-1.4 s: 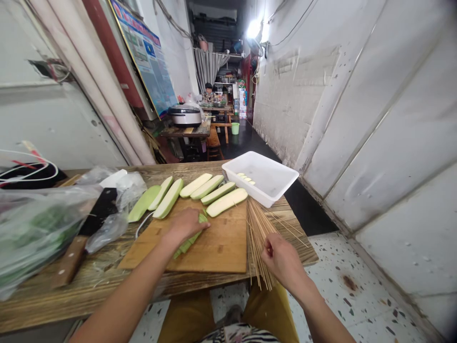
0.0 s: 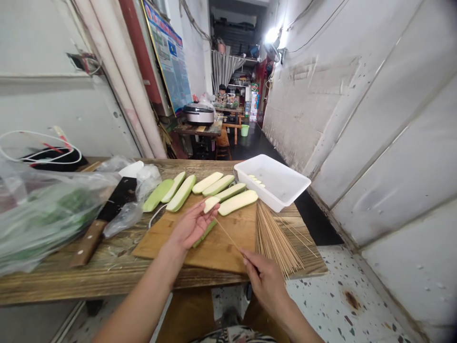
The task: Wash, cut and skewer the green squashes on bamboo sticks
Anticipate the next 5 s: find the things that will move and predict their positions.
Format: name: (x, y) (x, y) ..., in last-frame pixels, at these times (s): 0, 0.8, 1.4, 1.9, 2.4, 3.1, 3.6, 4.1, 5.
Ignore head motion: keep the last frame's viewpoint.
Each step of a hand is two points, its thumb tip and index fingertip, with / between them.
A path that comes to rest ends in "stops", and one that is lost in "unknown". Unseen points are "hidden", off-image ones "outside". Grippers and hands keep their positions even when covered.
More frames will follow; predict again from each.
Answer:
half-moon squash slice: (211, 204) (213, 210) (214, 211) (216, 212) (216, 212) (221, 212) (222, 213) (225, 216) (227, 218)
bamboo skewer: (233, 242) (233, 248) (234, 248) (236, 249) (236, 252) (239, 263) (238, 262) stops
left hand: (207, 205)/(213, 198) (211, 207)/(215, 203) (212, 207)/(217, 205) (213, 208)/(218, 206) (213, 208)/(218, 206) (218, 206)/(222, 205) (219, 207)/(224, 206) (223, 210)/(226, 208) (224, 215)/(229, 211)
right hand: (246, 261)/(237, 250) (240, 263)/(231, 249) (242, 265)/(233, 251) (244, 265)/(234, 251) (243, 268)/(232, 254) (231, 243)/(222, 237) stops

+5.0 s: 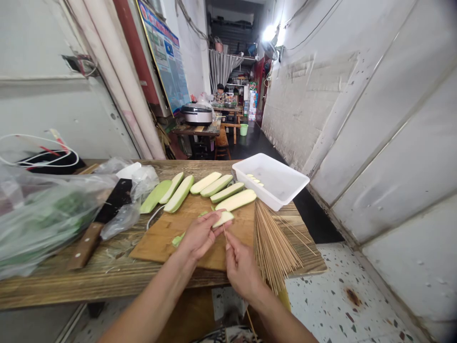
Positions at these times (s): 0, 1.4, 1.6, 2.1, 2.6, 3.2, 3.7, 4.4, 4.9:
half-moon squash slice: (224, 218) (227, 220) (228, 221) (227, 222) (229, 226) (220, 223) (227, 230) (231, 228) (224, 230)
bamboo skewer: (233, 260) (237, 260) (238, 261) (237, 261) (236, 264) (234, 264) (232, 250) (235, 246) (228, 247)
left hand: (220, 215)/(225, 212) (222, 216)/(229, 213) (223, 216)/(230, 214) (224, 217)/(229, 216) (225, 222)/(231, 219) (218, 217)/(221, 217) (218, 218)/(228, 221) (209, 221)/(218, 216) (209, 208)/(229, 220)
right hand: (227, 246)/(217, 237) (231, 244)/(220, 243) (231, 243)/(220, 243) (230, 241)/(220, 245) (231, 239)/(225, 249) (229, 250)/(222, 262) (229, 239)/(223, 250) (232, 239)/(229, 252) (226, 242)/(219, 249)

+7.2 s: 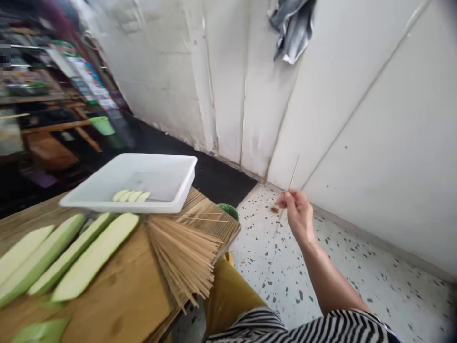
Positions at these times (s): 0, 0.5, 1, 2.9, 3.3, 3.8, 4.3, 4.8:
right hand: (283, 193)/(278, 193) (230, 193)/(231, 194) (191, 218)/(191, 221) outside outside outside outside outside

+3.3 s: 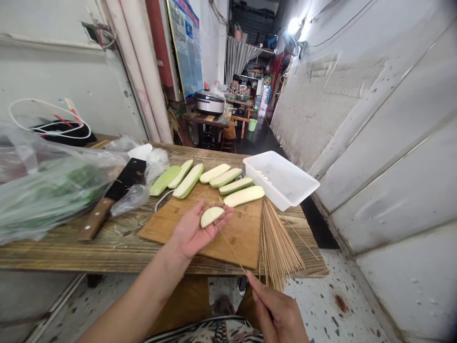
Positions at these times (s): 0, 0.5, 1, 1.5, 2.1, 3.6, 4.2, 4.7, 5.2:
half-moon squash slice: (211, 216) (217, 219) (225, 217) (224, 217) (232, 227) (257, 241) stops
bamboo skewer: (239, 263) (239, 265) (237, 254) (235, 250) (235, 249) (258, 247) (260, 247) stops
left hand: (206, 201)/(220, 204) (216, 204)/(227, 207) (225, 203)/(237, 205) (216, 199)/(237, 206) (235, 214)/(243, 218) (228, 210)/(222, 204) (226, 213)/(218, 207) (225, 211)/(221, 201) unknown
right hand: (258, 302)/(246, 273) (252, 298)/(241, 271) (241, 266)/(230, 253) (239, 262)/(229, 249) (234, 249)/(225, 253) (260, 252)/(253, 260) stops

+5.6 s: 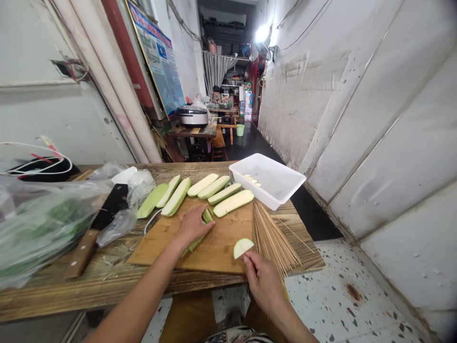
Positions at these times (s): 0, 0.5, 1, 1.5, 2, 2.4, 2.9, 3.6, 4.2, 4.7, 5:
half-moon squash slice: (243, 248) (243, 248) (238, 250) (225, 259) (220, 269) stops
bamboo skewer: (245, 253) (245, 255) (240, 257) (228, 266) (221, 272) stops
half-moon squash slice: (207, 216) (210, 216) (205, 204) (198, 217) (195, 216) (194, 215) (196, 216) (198, 217) (207, 221) (205, 223) (203, 223)
left hand: (212, 221)/(208, 206) (212, 222)/(210, 213) (208, 210)/(210, 201) (197, 214)/(206, 200) (190, 207)/(202, 202) (181, 205)/(196, 202) (184, 205)/(199, 201) (192, 207)/(203, 202) (201, 211)/(211, 205) (195, 211)/(212, 208) (192, 211)/(209, 209)
right hand: (246, 257)/(240, 264) (248, 258)/(243, 268) (243, 262)/(237, 269) (230, 271)/(224, 279) (226, 282)/(218, 289) (225, 281)/(218, 287) (227, 281)/(219, 286) (229, 282)/(222, 293) (229, 279)/(227, 294) (230, 283)/(224, 294) (228, 286)/(220, 295)

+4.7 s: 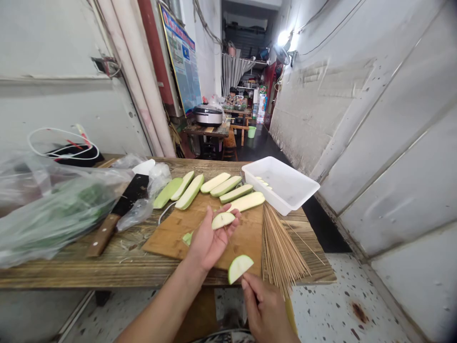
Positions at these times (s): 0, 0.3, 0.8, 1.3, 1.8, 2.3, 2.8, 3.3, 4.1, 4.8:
half-moon squash slice: (240, 268) (239, 269) (240, 273) (241, 273) (240, 271) (240, 271) (239, 269) (239, 268) (243, 254) (243, 254)
bamboo skewer: (241, 272) (239, 272) (241, 276) (241, 276) (241, 274) (241, 274) (240, 273) (240, 272) (244, 261) (244, 261)
half-moon squash slice: (223, 220) (221, 220) (219, 218) (222, 222) (224, 223) (225, 224) (225, 224) (226, 224) (236, 231) (235, 231)
left hand: (214, 207)/(230, 206) (211, 208)/(228, 207) (212, 206)/(228, 206) (217, 210)/(230, 209) (219, 211)/(231, 211) (220, 212)/(232, 212) (220, 212)/(232, 213) (221, 213)/(233, 213) (228, 217)/(244, 219) (227, 216)/(243, 217)
right hand: (245, 283)/(239, 294) (244, 286)/(235, 294) (246, 289)/(237, 297) (246, 288)/(241, 301) (246, 286)/(238, 298) (245, 285)/(239, 299) (244, 284)/(239, 299) (243, 283)/(240, 300) (249, 268)/(239, 275) (248, 271)/(239, 276)

